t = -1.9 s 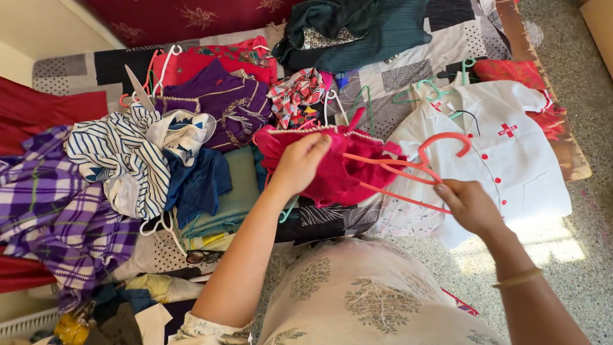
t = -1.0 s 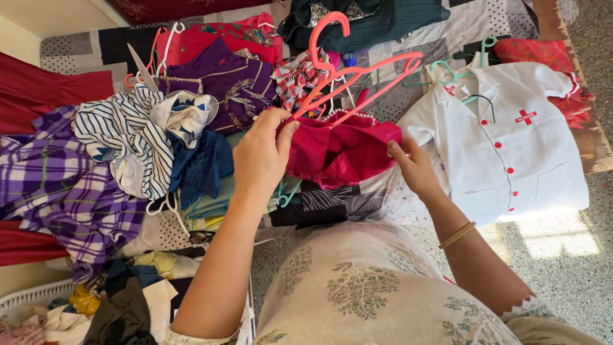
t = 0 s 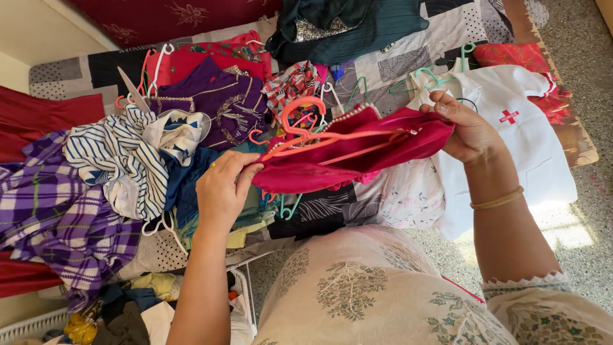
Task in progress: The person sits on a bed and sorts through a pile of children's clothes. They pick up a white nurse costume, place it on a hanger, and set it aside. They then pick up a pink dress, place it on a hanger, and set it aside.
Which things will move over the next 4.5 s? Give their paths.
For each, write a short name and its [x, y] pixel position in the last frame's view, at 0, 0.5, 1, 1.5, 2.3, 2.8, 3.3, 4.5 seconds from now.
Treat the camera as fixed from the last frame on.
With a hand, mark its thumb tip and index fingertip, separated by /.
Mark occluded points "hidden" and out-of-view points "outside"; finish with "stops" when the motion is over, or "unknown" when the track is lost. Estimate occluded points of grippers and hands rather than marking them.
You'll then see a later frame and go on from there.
pink satin dress: [350, 153] [334, 155] [319, 139] [316, 106] [246, 100] [350, 159] [348, 154] [343, 164]
coral plastic hanger: [326, 141] [304, 131] [319, 80] outside [373, 10] [432, 125] [431, 136] [427, 142]
left hand: [261, 164]/[255, 158] [250, 169]/[242, 164] [245, 115]/[232, 113] [311, 145]/[310, 146] [250, 130]/[245, 133] [324, 171]/[321, 166] [341, 179]/[338, 175] [331, 177]/[330, 177]
right hand: [440, 105]/[436, 95] [400, 118]/[407, 87] [400, 74]/[407, 57] [420, 27]/[436, 31] [422, 30]/[405, 26] [444, 168]/[450, 161] [380, 174]/[379, 168] [415, 157]/[422, 155]

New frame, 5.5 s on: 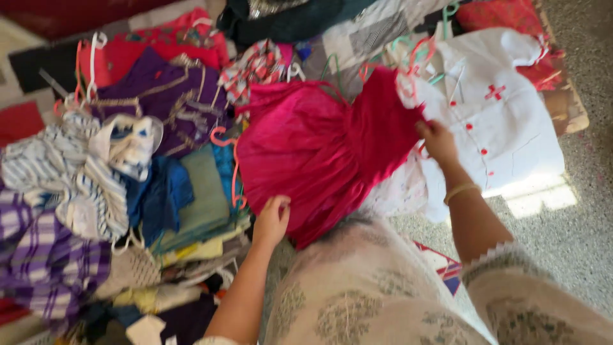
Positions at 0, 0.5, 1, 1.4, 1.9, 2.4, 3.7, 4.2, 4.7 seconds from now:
pink satin dress: [326, 149] [334, 144] [291, 269] outside [482, 313] outside [489, 125] [473, 126] [481, 147]
coral plastic hanger: [412, 77] [402, 45] [340, 181] [342, 304] [594, 213] outside [442, 55] [417, 60] [462, 122]
white nurse costume on mint hanger: [488, 120] [488, 120] [488, 120] [488, 120] [488, 120] [488, 120] [488, 120] [536, 20] [532, 95]
white floral dress on green wire hanger: [397, 192] [397, 192] [397, 192] [397, 192] [397, 192] [397, 192] [397, 192] [397, 192] [439, 88]
left hand: [286, 206]/[286, 200] [252, 230]/[250, 223] outside/[348, 267] [316, 313]/[303, 262] [400, 313]/[404, 258] [560, 329]/[562, 304] [405, 96]/[396, 101] [387, 96]/[373, 96] [401, 53]/[389, 43]
right hand: [421, 124]/[423, 128] [444, 109]/[447, 115] [389, 296]/[405, 285] outside outside outside [489, 41]/[496, 27] [465, 45]/[466, 29] [550, 115]/[552, 101]

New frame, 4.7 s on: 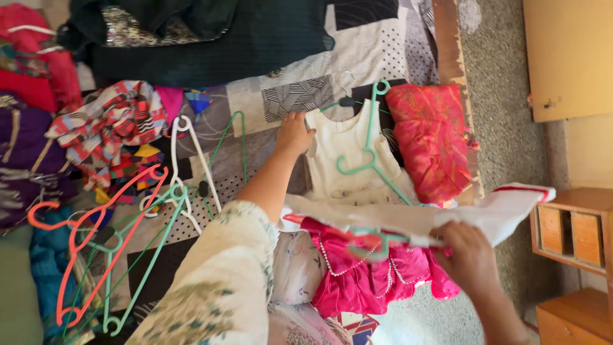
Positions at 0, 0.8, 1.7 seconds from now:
pink satin dress: [374, 268] [353, 272] outside
coral plastic hanger: [359, 236] [367, 256] outside
white nurse costume on mint hanger: [421, 218] [435, 264] hidden
white floral dress on green wire hanger: [345, 182] [372, 190] hidden
left hand: [314, 130]/[304, 115] [332, 109]/[311, 97] outside
right hand: [433, 247]/[436, 236] [444, 298]/[453, 290] outside

